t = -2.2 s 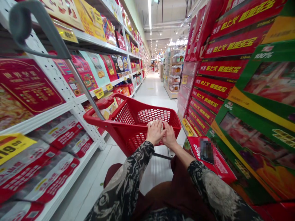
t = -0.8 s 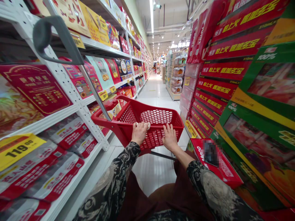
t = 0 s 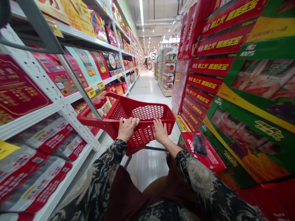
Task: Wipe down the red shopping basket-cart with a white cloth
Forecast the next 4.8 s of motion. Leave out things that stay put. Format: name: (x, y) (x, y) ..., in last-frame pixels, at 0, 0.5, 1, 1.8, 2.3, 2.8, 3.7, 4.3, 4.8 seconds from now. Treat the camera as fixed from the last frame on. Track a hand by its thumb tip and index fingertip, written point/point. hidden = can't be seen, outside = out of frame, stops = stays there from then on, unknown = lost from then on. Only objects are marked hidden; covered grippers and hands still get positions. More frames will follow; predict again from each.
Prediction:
red shopping basket-cart: (134, 122) (134, 122) (139, 121) (141, 122) (138, 121) (138, 121) (137, 121) stops
white cloth: (136, 121) (129, 119) (130, 114) (127, 118) (126, 116) (136, 119) (139, 121) (139, 119) (147, 116)
left hand: (133, 124)/(137, 120) (129, 122)/(130, 117) (128, 116)/(130, 111) (127, 118)/(127, 115) (125, 119)/(126, 114) (132, 122)/(135, 117) (135, 124)/(139, 119) (138, 124)/(139, 115) (106, 116)/(93, 106)
right hand: (155, 132)/(153, 120) (158, 130)/(155, 119) (155, 128)/(155, 117) (156, 130)/(154, 119) (156, 130)/(154, 119) (156, 131)/(154, 120) (154, 131)/(153, 121) (139, 124)/(140, 115) (147, 121)/(150, 113)

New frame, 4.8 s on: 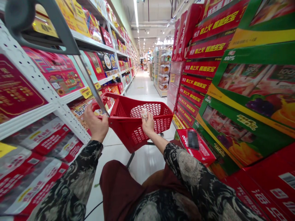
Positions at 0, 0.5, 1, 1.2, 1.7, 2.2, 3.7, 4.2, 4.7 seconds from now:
red shopping basket-cart: (135, 120) (138, 119) (141, 115) (141, 116) (142, 118) (144, 116) (144, 118) (142, 119) (141, 119)
white cloth: (144, 114) (148, 114) (109, 72) (103, 72) (106, 82) (116, 106) (114, 97) (118, 103) (113, 94)
left hand: (106, 114)/(94, 105) (113, 115)/(109, 107) (124, 115)/(123, 106) (124, 116)/(123, 106) (120, 122)/(117, 112) (121, 124)/(111, 110) (121, 124)/(110, 110) (121, 125)/(114, 112) (119, 125)/(111, 111)
right hand: (144, 118)/(146, 111) (149, 118)/(148, 114) (123, 79)/(110, 64) (114, 78)/(101, 68) (116, 87)/(103, 78) (120, 111)/(114, 107) (120, 101)/(110, 96) (122, 110)/(114, 105) (120, 99)/(111, 93)

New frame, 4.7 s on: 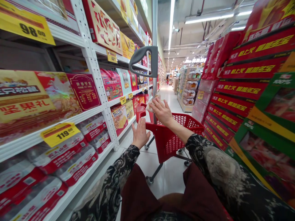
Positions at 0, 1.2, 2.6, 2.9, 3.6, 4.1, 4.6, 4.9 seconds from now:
white cloth: (151, 105) (154, 128) (156, 127) (157, 139) (155, 132) (147, 95) (145, 90) (147, 108)
left hand: (148, 131)/(145, 118) (148, 135)/(148, 122) (148, 138)/(149, 125) (148, 139)/(150, 126) (146, 134)/(146, 121) (145, 133)/(146, 121) (145, 123)/(142, 110) (144, 126)/(141, 113)
right hand: (155, 110)/(149, 104) (158, 133)/(155, 127) (159, 131)/(156, 125) (161, 142)/(158, 137) (159, 134)/(156, 129) (151, 101)/(146, 94) (151, 96)/(145, 88) (151, 112)/(146, 106)

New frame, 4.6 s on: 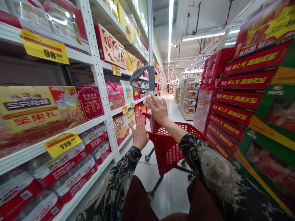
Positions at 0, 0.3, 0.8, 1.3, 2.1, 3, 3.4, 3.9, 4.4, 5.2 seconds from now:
red shopping basket-cart: (170, 137) (169, 137) (169, 139) (168, 139) (167, 138) (175, 138) (176, 136) (176, 136) (172, 136) (171, 136)
white cloth: (146, 101) (148, 118) (149, 111) (148, 111) (155, 133) (166, 134) (164, 132) (162, 132) (171, 131) (179, 130)
left hand: (146, 133)/(144, 120) (145, 136)/(142, 123) (149, 133)/(147, 120) (147, 134)/(145, 121) (146, 138)/(144, 128) (162, 141)/(158, 130) (159, 136)/(156, 128) (156, 136)/(154, 129) (165, 139)/(162, 130) (166, 137)/(163, 128)
right hand: (152, 107)/(146, 100) (152, 122)/(147, 116) (152, 115)/(148, 109) (152, 116)/(147, 109) (158, 137)/(154, 130) (169, 140)/(167, 131) (166, 136)/(165, 129) (164, 137)/(162, 129) (174, 135)/(171, 129) (181, 135)/(179, 127)

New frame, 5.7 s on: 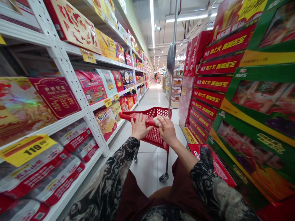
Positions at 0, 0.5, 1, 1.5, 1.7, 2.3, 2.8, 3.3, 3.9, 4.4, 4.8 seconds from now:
white cloth: (157, 121) (162, 118) (165, 117) (164, 115) (156, 117) (156, 118) (163, 119) (166, 118) (162, 117) (141, 117) (159, 117)
left hand: (152, 125)/(146, 116) (153, 125)/(150, 117) (148, 126)/(143, 116) (149, 128)/(145, 117) (149, 128)/(146, 117) (150, 127)/(147, 116) (164, 122)/(161, 115) (167, 125)/(165, 116) (161, 122)/(159, 114) (141, 117)/(141, 113) (155, 120)/(157, 116)
right hand: (161, 126)/(157, 118) (164, 123)/(162, 115) (168, 123)/(167, 114) (167, 121)/(165, 112) (156, 125)/(157, 115) (156, 128)/(157, 115) (164, 126)/(167, 115) (171, 125)/(168, 114) (169, 127)/(167, 117) (171, 127)/(167, 118) (164, 126)/(162, 117)

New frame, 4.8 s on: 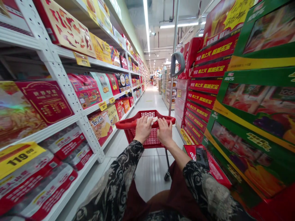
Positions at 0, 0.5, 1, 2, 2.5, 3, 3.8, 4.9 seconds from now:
white cloth: (154, 120) (140, 120) (130, 121) (145, 120) (137, 120) (143, 120) (139, 119) (157, 122)
left hand: (150, 123)/(152, 118) (139, 122)/(140, 118) (129, 123)/(129, 119) (144, 123)/(145, 117) (135, 121)/(136, 117) (143, 121)/(142, 117) (137, 120)/(138, 116) (154, 124)/(157, 120)
right hand: (159, 129)/(157, 120) (158, 130)/(156, 120) (158, 131)/(155, 121) (158, 131)/(156, 121) (158, 131)/(155, 121) (159, 131)/(156, 121) (168, 129)/(168, 117) (166, 130)/(165, 119)

